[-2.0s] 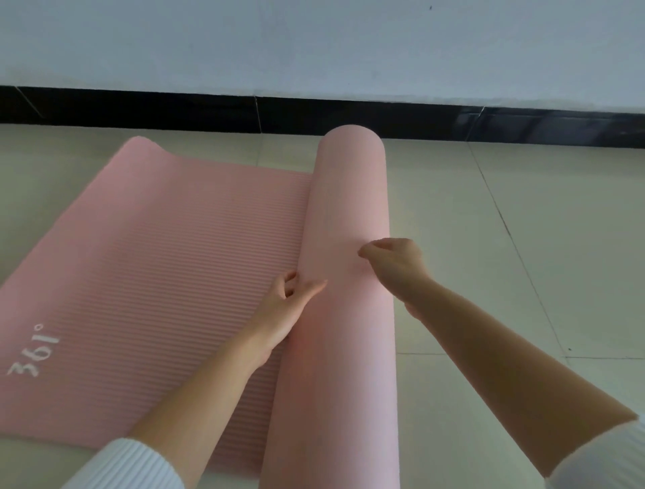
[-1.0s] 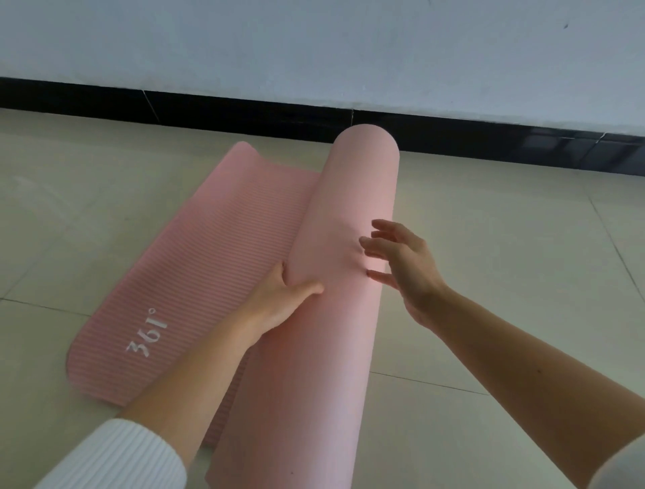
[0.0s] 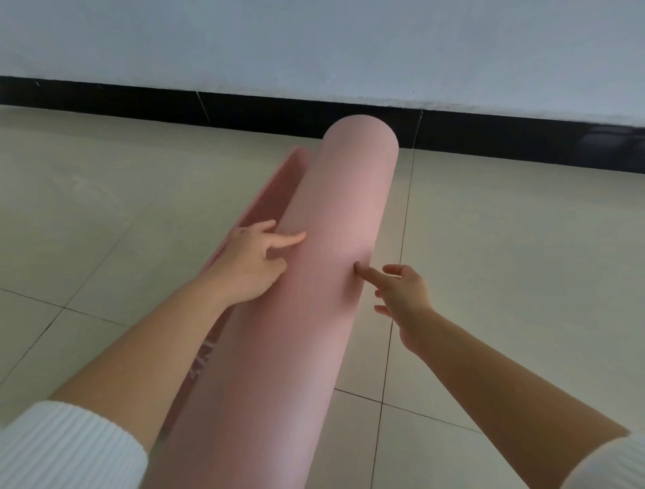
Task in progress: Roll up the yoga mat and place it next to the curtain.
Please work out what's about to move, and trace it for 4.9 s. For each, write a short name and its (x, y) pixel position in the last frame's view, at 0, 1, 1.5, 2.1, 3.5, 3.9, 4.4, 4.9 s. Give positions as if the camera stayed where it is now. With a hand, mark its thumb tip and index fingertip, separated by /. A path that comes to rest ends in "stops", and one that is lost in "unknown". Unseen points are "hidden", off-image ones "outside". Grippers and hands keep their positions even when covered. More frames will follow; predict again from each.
pink yoga mat: (307, 287) (411, 342) (556, 399) hidden hidden hidden hidden hidden
left hand: (280, 258)/(308, 230) (354, 322)/(344, 305) (444, 353)/(396, 314) outside/(638, 76) unknown
right hand: (355, 265)/(380, 269) (436, 279)/(431, 314) (530, 313)/(505, 322) unknown

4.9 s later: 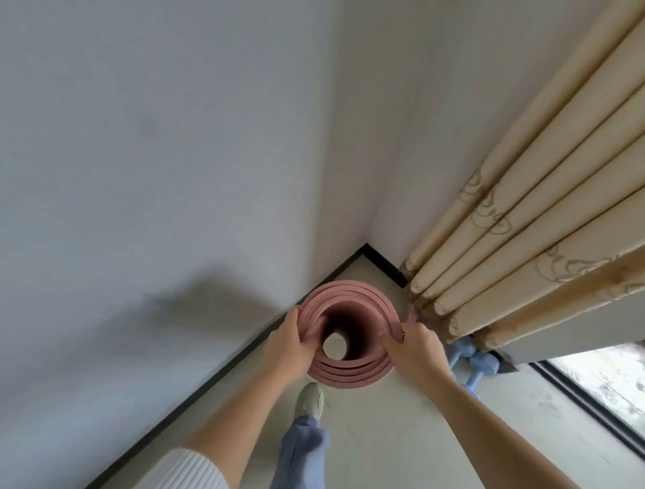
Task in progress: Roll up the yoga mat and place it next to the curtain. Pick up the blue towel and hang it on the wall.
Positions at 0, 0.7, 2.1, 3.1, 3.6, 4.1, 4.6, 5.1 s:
pink yoga mat: (349, 335) (395, 243) (388, 263) stops
left hand: (321, 327)/(311, 309) (397, 202)/(386, 203) outside unknown
right hand: (386, 328)/(396, 349) (424, 215)/(424, 210) outside unknown

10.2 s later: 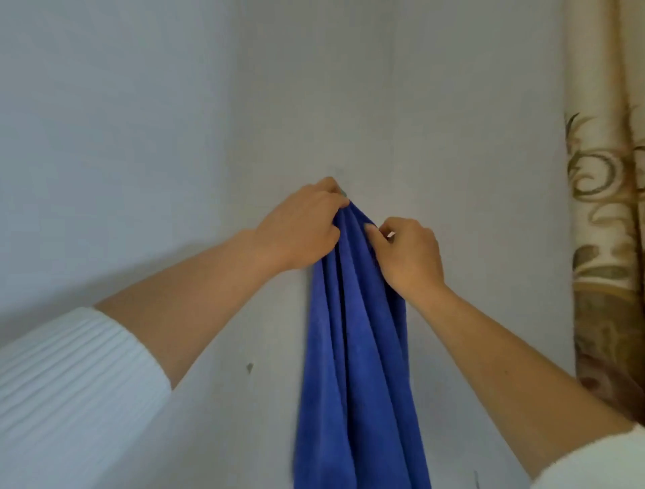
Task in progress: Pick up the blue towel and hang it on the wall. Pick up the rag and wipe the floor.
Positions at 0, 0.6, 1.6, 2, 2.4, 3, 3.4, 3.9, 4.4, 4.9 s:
blue towel: (358, 358) (360, 345) outside hidden hidden hidden hidden hidden hidden hidden
left hand: (327, 222)/(343, 206) (331, 233)/(333, 222) unknown
right hand: (369, 222)/(375, 248) (368, 231)/(372, 248) outside unknown

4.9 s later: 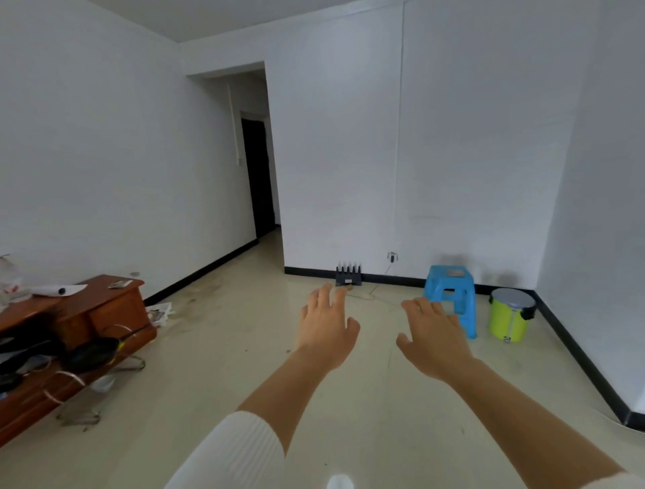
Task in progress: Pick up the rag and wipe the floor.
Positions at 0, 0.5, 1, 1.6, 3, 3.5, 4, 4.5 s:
small gray rag: (455, 272) (455, 272) (455, 272) (455, 272) (449, 262) (428, 234) (392, 239) (361, 297)
left hand: (350, 315)/(343, 285) (397, 233)/(392, 224) (432, 218)/(431, 214) (451, 232)/(449, 231) (441, 267)/(435, 265) (426, 243)/(416, 242) (399, 249)/(387, 245) (391, 308)/(378, 307)
right hand: (400, 330)/(403, 304) (430, 244)/(434, 236) (459, 228)/(464, 222) (473, 234)/(474, 233) (451, 263)/(453, 260) (430, 237)/(431, 233) (391, 239)/(392, 233) (366, 291)/(359, 288)

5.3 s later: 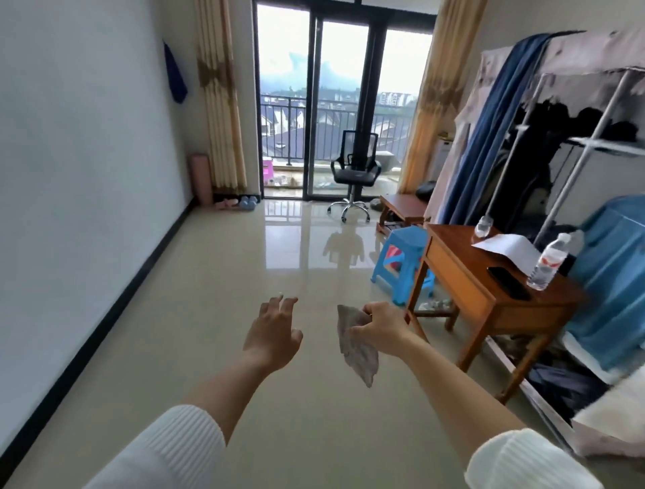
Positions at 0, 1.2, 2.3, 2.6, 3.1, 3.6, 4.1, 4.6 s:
small gray rag: (357, 344) (286, 178) (258, 157) (240, 158) (228, 176) (227, 215) (209, 228) (206, 234)
left hand: (293, 328)/(292, 295) (262, 174)/(256, 168) (235, 164)/(226, 163) (228, 166)/(220, 167) (220, 183)/(212, 185) (223, 223)/(217, 225) (210, 238)/(203, 240) (212, 243)/(205, 246)
right hand: (353, 327)/(358, 328) (288, 172)/(288, 174) (258, 154)/(259, 156) (241, 157)/(242, 157) (229, 176)/(232, 175) (226, 215)/(229, 215) (211, 228)/(209, 228) (207, 237)/(201, 235)

